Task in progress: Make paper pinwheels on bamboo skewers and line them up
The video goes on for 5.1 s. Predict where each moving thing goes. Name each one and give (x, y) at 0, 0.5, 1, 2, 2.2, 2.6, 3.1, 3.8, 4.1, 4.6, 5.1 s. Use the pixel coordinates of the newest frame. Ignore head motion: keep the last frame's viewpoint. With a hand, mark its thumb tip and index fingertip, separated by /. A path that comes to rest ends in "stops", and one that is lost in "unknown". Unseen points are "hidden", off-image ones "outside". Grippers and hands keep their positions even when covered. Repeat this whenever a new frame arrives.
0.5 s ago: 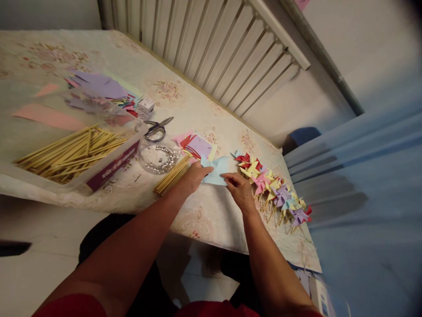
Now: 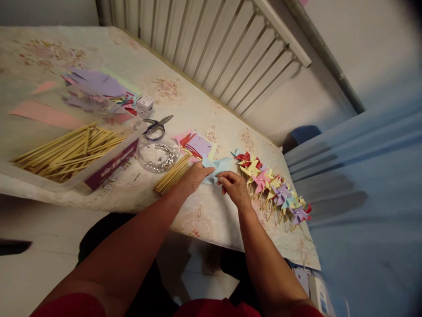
light blue paper pinwheel: (216, 170) (216, 169) (216, 169) (215, 169) (215, 169) (219, 172) (219, 174) (218, 182) (218, 183) (220, 173) (217, 172)
right hand: (219, 178)/(217, 178) (217, 175)/(220, 179) (217, 172)/(219, 177) (216, 173)/(219, 178) (218, 171)/(222, 176) (223, 171)/(223, 173) (217, 175)/(219, 170) (223, 180)/(225, 181) (220, 185)/(222, 187) (221, 170)/(226, 173) (218, 169)/(221, 172)

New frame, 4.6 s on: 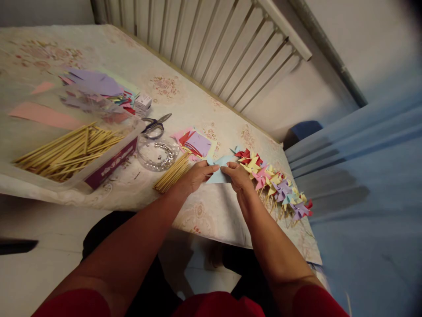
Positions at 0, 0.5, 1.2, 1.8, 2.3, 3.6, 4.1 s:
right hand: (220, 167)/(225, 171) (217, 166)/(221, 170) (221, 167)/(222, 166) (224, 180)/(220, 174) (221, 176)/(218, 176) (221, 172)/(221, 175) (220, 172)/(220, 176)

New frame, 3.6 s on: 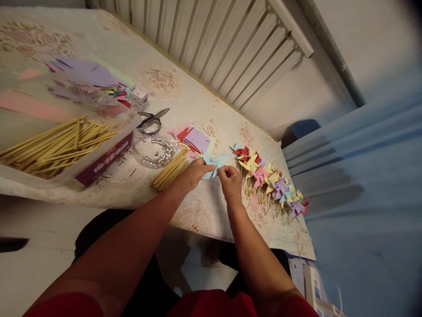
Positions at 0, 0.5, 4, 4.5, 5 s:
right hand: (220, 169)/(220, 173) (219, 169)/(219, 173) (157, 152)/(157, 152) (157, 135)/(153, 139) (210, 194)/(209, 198)

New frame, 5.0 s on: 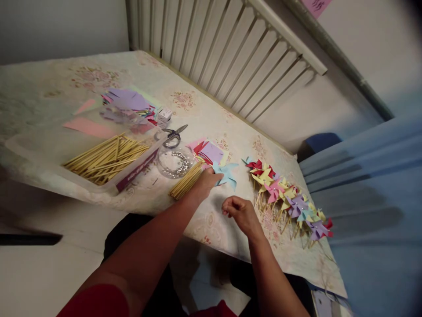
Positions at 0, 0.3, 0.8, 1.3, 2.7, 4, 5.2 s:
right hand: (224, 206)/(223, 210) (228, 215)/(225, 220) (225, 214)/(223, 217) (226, 214)/(223, 215) (225, 213)/(223, 214) (232, 178)/(230, 179) (232, 179)/(229, 181)

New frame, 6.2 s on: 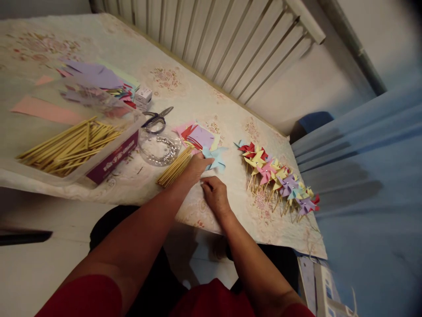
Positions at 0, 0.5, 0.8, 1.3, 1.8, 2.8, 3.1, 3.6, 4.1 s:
small silver pin: (202, 182) hidden hidden hidden (221, 170) (219, 163) (218, 162) (218, 163) hidden
right hand: (204, 184)/(200, 182) (203, 183)/(200, 186) (203, 184)/(200, 188) (202, 184)/(200, 186) (223, 173)/(221, 175) (221, 164)/(219, 166) (221, 164)/(219, 167) (220, 164)/(219, 167) (220, 164)/(226, 160)

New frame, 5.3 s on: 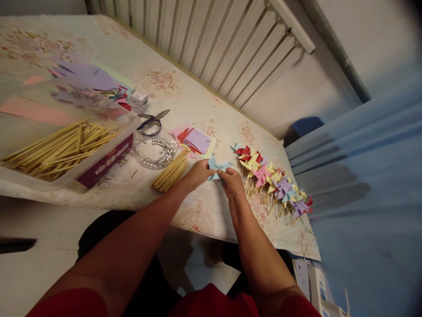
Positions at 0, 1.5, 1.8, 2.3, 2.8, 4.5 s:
light blue paper pinwheel: (218, 169) (206, 198) (203, 196) (203, 205) (203, 214) hidden
left hand: (219, 172)/(220, 169) (209, 203)/(202, 194) (207, 201)/(201, 191) (208, 209)/(199, 199) (206, 217)/(198, 209) unknown
right hand: (218, 170)/(221, 173) (249, 223)/(245, 224) (249, 225)/(246, 226) (250, 226)/(245, 226) (232, 215)/(226, 215) (197, 187)/(196, 191)

